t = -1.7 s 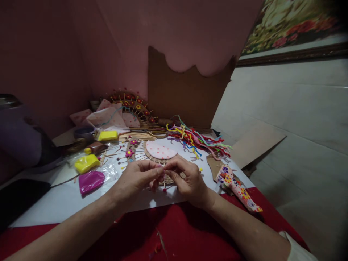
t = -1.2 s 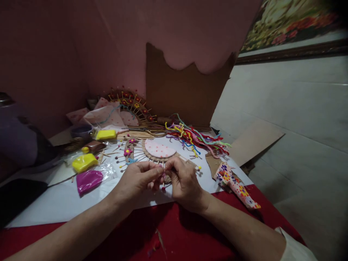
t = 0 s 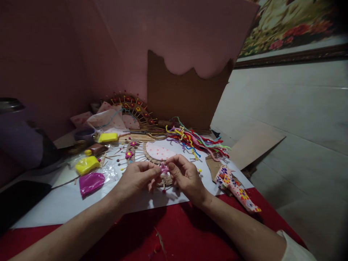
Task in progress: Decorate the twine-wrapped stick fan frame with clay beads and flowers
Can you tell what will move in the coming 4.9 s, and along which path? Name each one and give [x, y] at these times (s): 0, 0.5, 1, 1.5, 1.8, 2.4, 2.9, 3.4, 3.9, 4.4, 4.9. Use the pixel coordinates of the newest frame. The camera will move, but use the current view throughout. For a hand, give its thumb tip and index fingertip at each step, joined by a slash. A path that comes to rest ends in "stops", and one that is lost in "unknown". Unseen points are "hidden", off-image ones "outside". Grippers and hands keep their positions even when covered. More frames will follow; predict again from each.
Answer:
left hand: [166, 168]/[160, 180] [166, 172]/[163, 174] [165, 172]/[162, 172] [164, 169]/[159, 175] [163, 167]/[160, 174] [166, 169]/[161, 177] [164, 172]/[159, 179] [161, 172]/[160, 175] [163, 171]/[160, 176] [163, 170]/[161, 174] [161, 166]/[160, 169]
right hand: [167, 165]/[167, 167] [165, 166]/[167, 169] [165, 166]/[168, 169] [163, 170]/[167, 173] [164, 168]/[168, 172] [166, 164]/[167, 169] [165, 166]/[166, 169] [163, 167]/[167, 173] [165, 166]/[166, 172] [164, 166]/[166, 173] [162, 174]/[164, 178]

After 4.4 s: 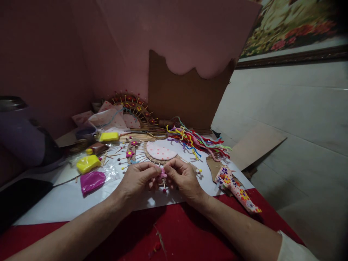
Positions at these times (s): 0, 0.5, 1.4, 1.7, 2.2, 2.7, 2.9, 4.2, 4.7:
small pink yarn flower: [163, 173] [163, 166] [162, 166] [163, 169] [162, 167] [162, 167] [162, 166] [165, 167] [161, 169]
left hand: [164, 170]/[161, 173] [161, 166]/[160, 168] [159, 158]/[160, 166] [165, 165]/[158, 175] [166, 166]/[158, 178] [166, 166]/[158, 177] [165, 165]/[158, 177] [162, 171]/[162, 179] [162, 163]/[157, 174]
right hand: [165, 165]/[166, 172] [163, 173]/[165, 177] [167, 166]/[168, 174] [167, 167]/[168, 175] [165, 173]/[164, 174] [166, 171]/[165, 176] [174, 164]/[172, 167] [167, 162]/[167, 167] [167, 160]/[167, 170]

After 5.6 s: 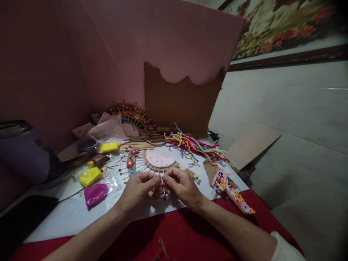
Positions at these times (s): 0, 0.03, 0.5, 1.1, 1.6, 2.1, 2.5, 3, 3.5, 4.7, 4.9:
small pink yarn flower: [162, 180] [162, 180] [162, 184] [164, 196] [164, 195] [160, 193] [159, 220] [158, 218] hidden [159, 180] [157, 181]
left hand: [163, 177]/[160, 186] [162, 176]/[160, 185] [162, 178]/[160, 186] [167, 186]/[161, 194] [165, 185]/[161, 194] [161, 174]/[162, 185] [159, 173]/[156, 177] [156, 208]/[155, 210] [162, 220]/[161, 220] [166, 182]/[159, 174] [159, 171]/[160, 176]
right hand: [163, 176]/[165, 182] [164, 175]/[164, 182] [165, 178]/[166, 186] [165, 187]/[164, 190] [164, 182]/[164, 189] [166, 177]/[165, 176] [175, 165]/[173, 167] [176, 166]/[175, 168] [174, 169]/[173, 171] [164, 181]/[165, 184] [168, 184]/[160, 183]

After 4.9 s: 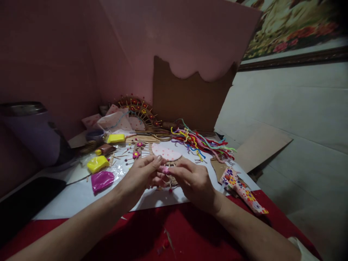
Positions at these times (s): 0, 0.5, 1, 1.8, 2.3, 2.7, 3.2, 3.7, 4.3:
small pink yarn flower: [165, 170] [166, 172] [168, 173] [169, 169] [173, 177] stops
left hand: [167, 159]/[168, 164] [172, 168]/[166, 165] [172, 170]/[168, 169] [162, 165]/[157, 170] [150, 152]/[147, 158] [150, 151]/[147, 157] [151, 153]/[148, 159] [152, 152]/[148, 160] [119, 140]/[122, 136]
right hand: [176, 173]/[167, 172] [168, 172]/[169, 179] [170, 167]/[171, 174] [172, 164]/[172, 172] [177, 170]/[179, 175] [178, 174]/[179, 178] [178, 171]/[179, 174] [180, 163]/[180, 168] [178, 167]/[180, 173]

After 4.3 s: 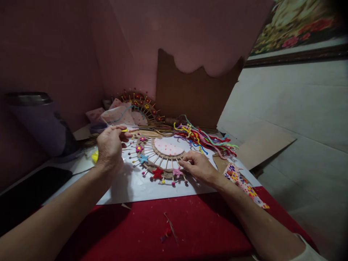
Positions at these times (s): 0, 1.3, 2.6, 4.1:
small pink yarn flower: [177, 173] [177, 173] [177, 162] [171, 155]
left hand: [124, 133]/[126, 129] [129, 131]/[131, 132] [152, 137]/[155, 152] [171, 156]/[169, 161]
right hand: [181, 161]/[182, 167] [179, 167]/[180, 169] [182, 157]/[183, 161] [172, 156]/[172, 157]

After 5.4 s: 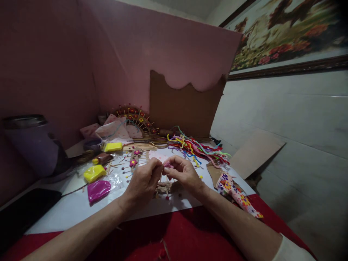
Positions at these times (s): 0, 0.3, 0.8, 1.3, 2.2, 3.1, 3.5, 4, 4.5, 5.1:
small pink yarn flower: [166, 165] [167, 167] [169, 167] [166, 169] [166, 171] [166, 177] stops
right hand: [164, 170]/[166, 167] [164, 169]/[164, 169] [167, 173]/[164, 171] [165, 173]/[164, 172] [165, 165]/[165, 168] [164, 168]/[165, 172] [166, 167]/[165, 173] [165, 168]/[165, 174] [167, 166]/[166, 171] [166, 166]/[166, 171]

